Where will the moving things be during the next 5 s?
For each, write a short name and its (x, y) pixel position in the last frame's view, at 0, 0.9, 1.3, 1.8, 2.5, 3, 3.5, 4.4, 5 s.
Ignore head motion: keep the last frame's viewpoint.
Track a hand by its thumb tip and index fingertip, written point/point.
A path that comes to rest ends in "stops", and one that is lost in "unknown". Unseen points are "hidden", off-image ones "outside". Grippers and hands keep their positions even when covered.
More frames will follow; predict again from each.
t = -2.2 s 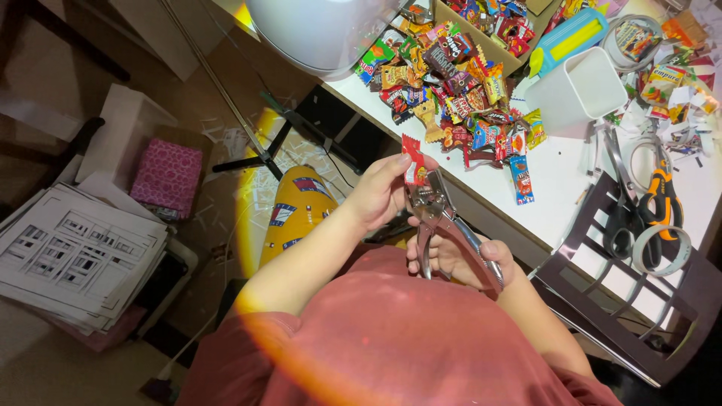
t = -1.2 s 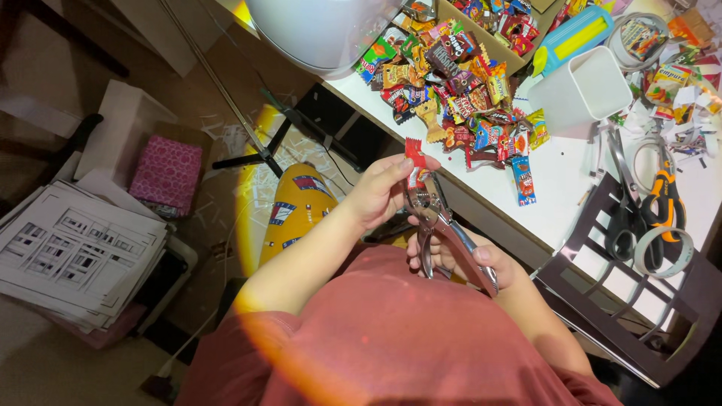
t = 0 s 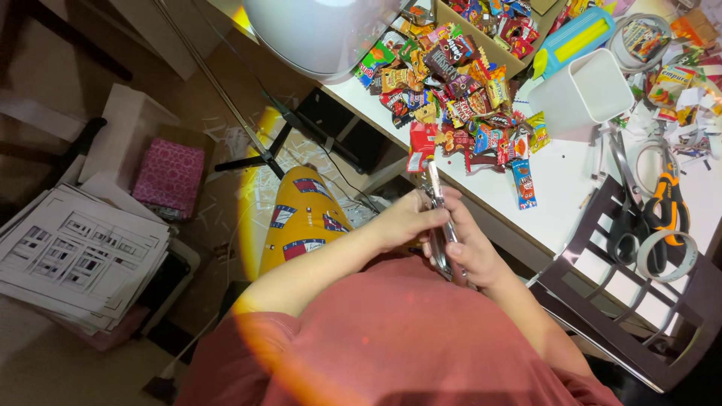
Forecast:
metal eyelet punch pliers: (438, 208) (450, 204) (452, 206) (454, 200) (451, 218) (533, 197) (577, 193) (567, 171) hidden
red mini snack packet: (422, 147) (458, 152) (464, 148) (465, 139) (436, 156) (476, 131) (508, 152) stops
left hand: (450, 220)/(465, 213) (476, 223)/(476, 195) (467, 247)/(461, 212) (464, 225)/(452, 188) (429, 161)/(456, 147) (480, 149)/(480, 108) (501, 141)/(498, 89) (482, 132)/(475, 86) (488, 132)/(482, 85)
right hand: (448, 252)/(430, 201) (426, 243)/(416, 214) (427, 243)/(420, 219) (435, 259)/(429, 235) (509, 274)/(412, 227) (500, 237)/(544, 178) (542, 224)/(597, 189) (558, 177)/(577, 148) (535, 9)/outside

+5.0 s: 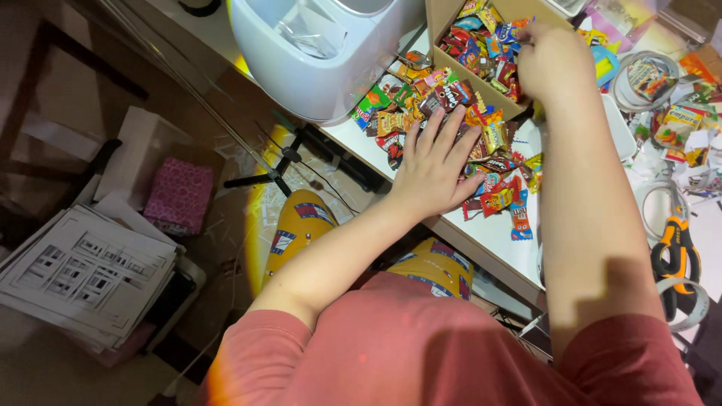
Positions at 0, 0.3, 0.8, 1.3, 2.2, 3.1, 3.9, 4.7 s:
metal eyelet punch pliers: hidden hidden hidden (577, 232) (567, 227) (494, 278) (455, 306) (456, 292)
blue and orange mini snack packet: (511, 34) (511, 34) (525, 134) (477, 253) (448, 235) (434, 213) (440, 237) (438, 237)
left hand: (483, 174)/(476, 129) (484, 173)/(478, 130) (479, 173)/(474, 130) (470, 248)/(478, 238) (449, 251)/(458, 219) (438, 228)/(435, 195) (433, 221)/(466, 228) (436, 229)/(452, 231)
right hand: (534, 49)/(522, 35) (532, 52)/(521, 32) (536, 143)/(551, 129) (484, 262)/(497, 223) (538, 259)/(583, 210) (549, 351)/(453, 254) (504, 373)/(433, 313) (505, 340)/(429, 294)

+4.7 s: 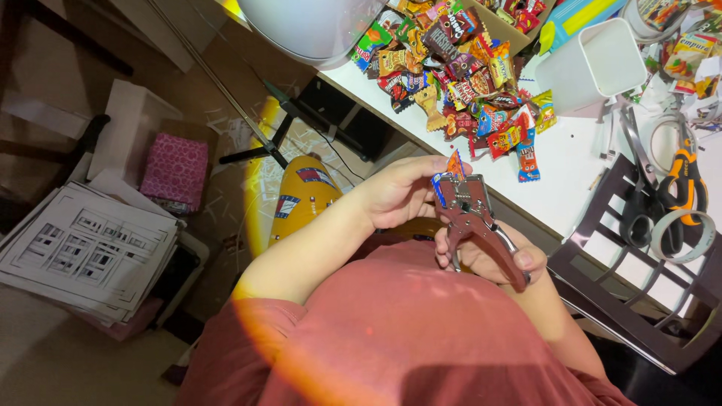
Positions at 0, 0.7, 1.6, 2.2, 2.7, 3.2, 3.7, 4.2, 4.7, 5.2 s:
metal eyelet punch pliers: (470, 223) (467, 216) (470, 233) (579, 169) (563, 149) (567, 154) stops
blue and orange mini snack packet: (448, 175) (443, 171) (458, 189) (426, 145) (427, 153) (427, 159) (434, 167) (425, 166) (429, 165) (436, 172)
left hand: (446, 166)/(462, 169) (446, 159)/(462, 168) (463, 182)/(478, 185) (425, 155)/(429, 119) (430, 163)/(426, 127) (432, 175)/(425, 133) (442, 183)/(442, 142) (432, 180)/(434, 141) (434, 178)/(438, 147) (439, 187)/(436, 140)
right hand: (522, 263)/(442, 229) (506, 265)/(450, 233) (502, 286)/(445, 231) (553, 197)/(584, 170) (532, 175)/(574, 147) (606, 61)/(597, 43) (578, 85)/(580, 76) (609, 64)/(587, 63) (603, 63)/(617, 51) (477, 150)/(480, 146)

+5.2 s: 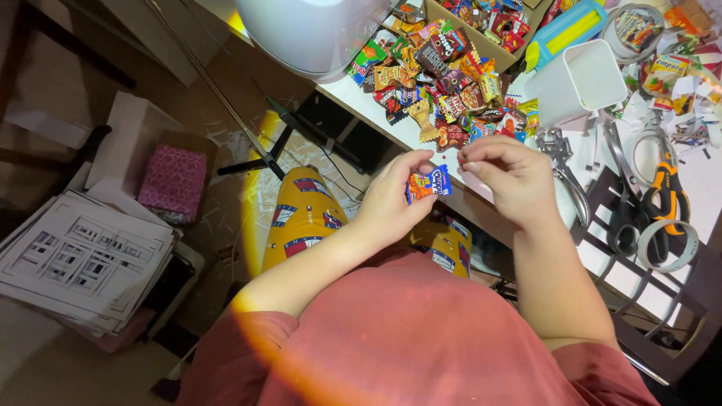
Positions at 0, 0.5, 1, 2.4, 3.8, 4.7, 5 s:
left hand: (432, 199)/(429, 153) (434, 201)/(433, 161) (430, 196)/(440, 172) (432, 200)/(442, 179) stops
right hand: (469, 163)/(471, 159) (442, 181)/(444, 178) (444, 181)/(453, 166) (447, 189)/(449, 177) (446, 187)/(448, 184) (444, 197)/(448, 195) (446, 197)/(449, 194)

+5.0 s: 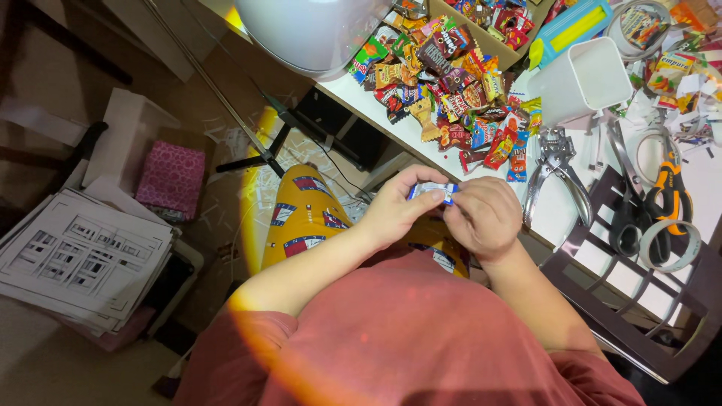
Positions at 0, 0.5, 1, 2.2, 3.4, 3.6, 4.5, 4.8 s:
left hand: (443, 196)/(444, 180) (439, 198)/(441, 188) (438, 198)/(438, 192) (437, 194)/(445, 195) (439, 193)/(447, 181) stops
right hand: (449, 198)/(452, 194) (444, 195)/(445, 193) (444, 192)/(446, 198) (442, 209)/(444, 204) (439, 211)/(438, 204) (439, 211)/(439, 205) (439, 211)/(440, 203) (444, 208)/(444, 203)

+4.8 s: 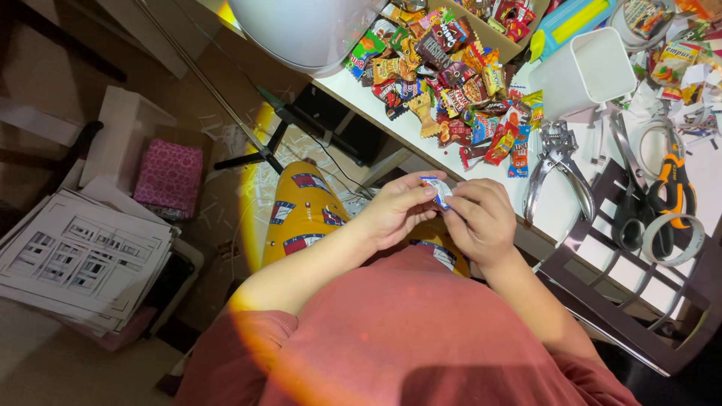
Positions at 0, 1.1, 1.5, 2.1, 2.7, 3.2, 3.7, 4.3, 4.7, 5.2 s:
metal eyelet punch pliers: (556, 160) (551, 158) (554, 161) (592, 159) (444, 210) (438, 208) (442, 211) (443, 203) stops
blue and orange mini snack packet: (438, 193) (424, 174) (423, 165) (428, 152) (412, 127) (422, 137) (426, 144) (439, 134) (462, 145) (465, 148)
left hand: (435, 189)/(443, 176) (423, 182)/(423, 156) (420, 169)/(428, 144) (423, 155)/(438, 138) (407, 132)/(423, 109) (421, 149)/(432, 125) (422, 150)/(437, 132) (466, 221)/(479, 201) (467, 227)/(465, 213) (465, 229)/(469, 193)
right hand: (445, 203)/(444, 199) (515, 177)/(572, 140) (512, 202)/(560, 148) (664, 239)/(585, 183) (500, 267)/(427, 215) (490, 264)/(427, 206) (500, 262)/(433, 211) (457, 257)/(453, 193) (430, 242)/(426, 203) (424, 245)/(417, 212)

